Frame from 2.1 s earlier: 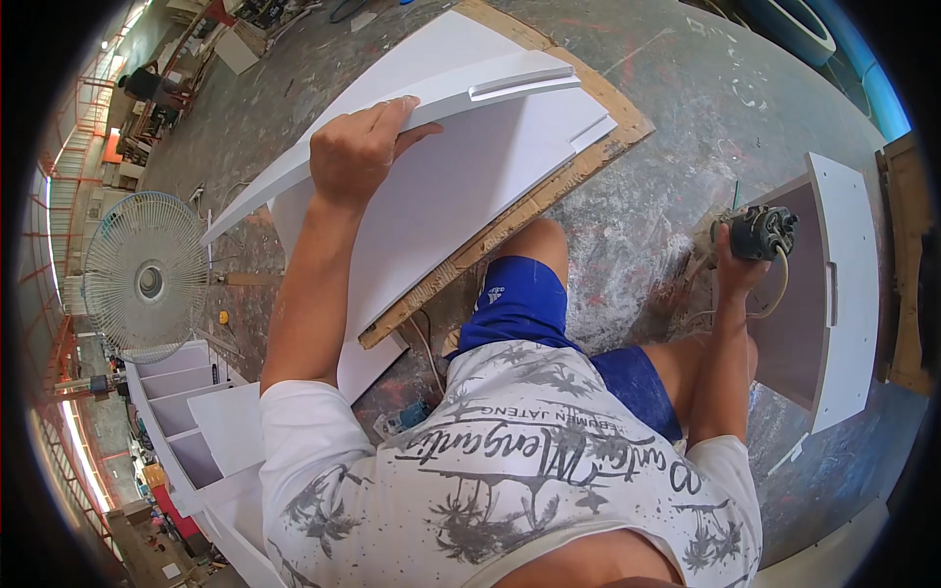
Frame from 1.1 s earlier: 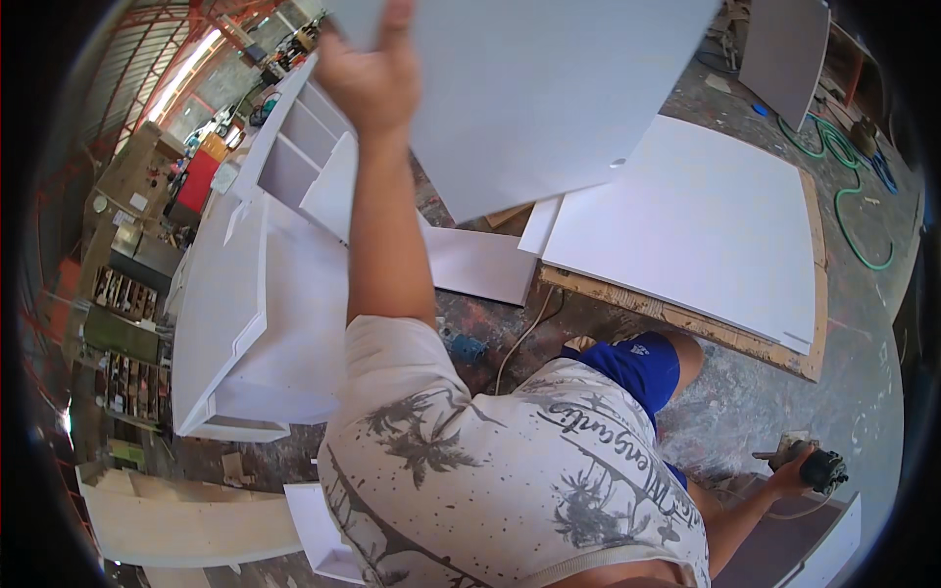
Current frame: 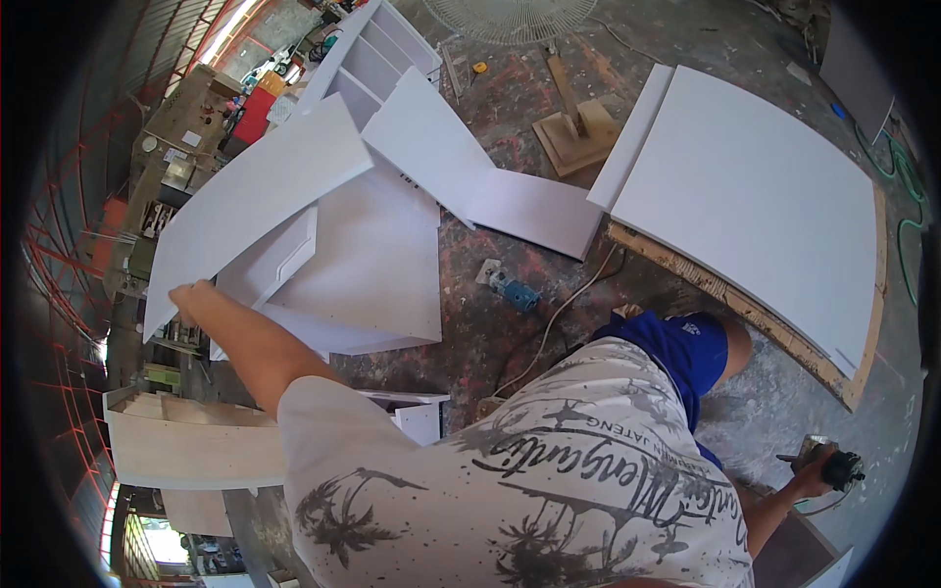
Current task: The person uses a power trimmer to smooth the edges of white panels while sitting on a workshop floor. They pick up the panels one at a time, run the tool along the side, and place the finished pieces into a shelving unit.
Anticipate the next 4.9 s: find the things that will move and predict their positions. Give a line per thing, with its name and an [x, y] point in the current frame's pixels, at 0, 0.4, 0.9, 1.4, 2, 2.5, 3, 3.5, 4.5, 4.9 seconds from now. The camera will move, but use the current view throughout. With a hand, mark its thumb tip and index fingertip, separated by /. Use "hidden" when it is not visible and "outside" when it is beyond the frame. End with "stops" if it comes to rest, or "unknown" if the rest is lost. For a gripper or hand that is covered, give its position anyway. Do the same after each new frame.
white panel with edge groove: [250, 203] [281, 208] [281, 208] hidden hidden hidden hidden hidden hidden hidden
white panel with edge groove: [757, 206] [757, 206] [757, 206] [757, 206] [757, 206] [775, 213] [775, 229] [768, 248] [806, 272] [805, 287]
dark teal power trimmer: [834, 467] [835, 460] [815, 491] [776, 519] [770, 505] [789, 504] [791, 512] [796, 536] [806, 474] [813, 465]
left hand: [206, 279]/[188, 279] [168, 199]/[145, 235] outside [776, 519]/[811, 526] [776, 489]/[813, 499] [804, 343]/[833, 341] [775, 358]/[802, 367] [763, 368]/[785, 400] [788, 401]/[827, 438] [789, 408]/[819, 440]
right hand: [830, 449]/[836, 458] [834, 440]/[840, 451] [813, 469]/[821, 485] [782, 498]/[802, 499] [760, 463]/[787, 465] [781, 475]/[797, 487] [787, 482]/[799, 492] [797, 500]/[809, 517] [808, 433]/[820, 462] [809, 431]/[824, 467]

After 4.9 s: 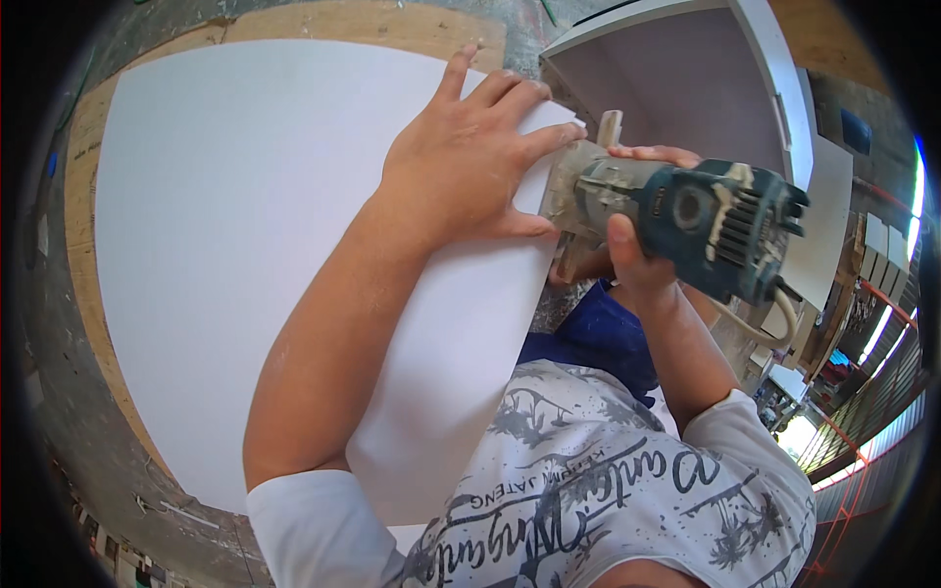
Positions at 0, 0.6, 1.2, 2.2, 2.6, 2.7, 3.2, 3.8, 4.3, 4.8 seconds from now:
white panel with edge groove: [287, 228] [326, 191] [338, 198] [290, 223] [290, 225] [290, 224] [298, 228] stops
dark teal power trimmer: [679, 218] [673, 207] [667, 216] [646, 206] [643, 207] [641, 209] [642, 213] [644, 221] [647, 228] [644, 236]
left hand: [533, 218]/[582, 129] [532, 216]/[575, 137] [568, 188]/[569, 135] [574, 193]/[575, 146] [562, 192]/[575, 143] [561, 191]/[574, 142] [567, 193]/[572, 147] [560, 198]/[566, 157] [552, 189]/[556, 169] [545, 199]/[546, 183]
right hand: [604, 215]/[663, 151] [621, 242]/[691, 150] [622, 279]/[707, 175] [601, 242]/[703, 185] [601, 236]/[702, 187] [598, 241]/[700, 187] [593, 251]/[702, 188] unknown

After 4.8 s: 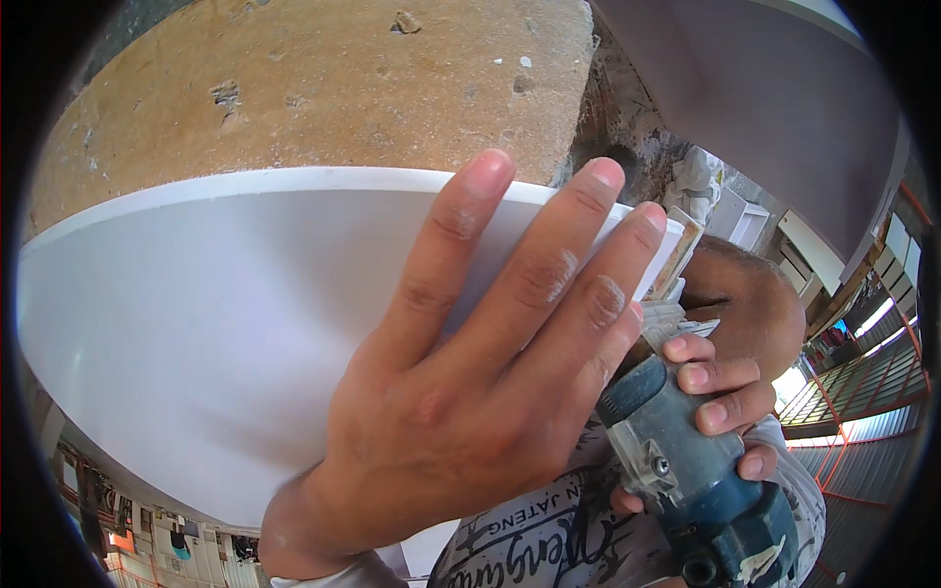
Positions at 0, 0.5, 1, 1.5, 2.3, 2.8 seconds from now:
white panel with edge groove: [257, 331] [264, 323] [252, 333] [262, 331] [264, 333] [281, 322]
dark teal power trimmer: [688, 457] [691, 454] [694, 452] [708, 435] [746, 414] [773, 377]
left hand: [582, 352]/[587, 315] [598, 344]/[608, 309] [600, 336]/[620, 298] [578, 355]/[622, 275] [574, 332]/[651, 229] [579, 300]/[657, 191]

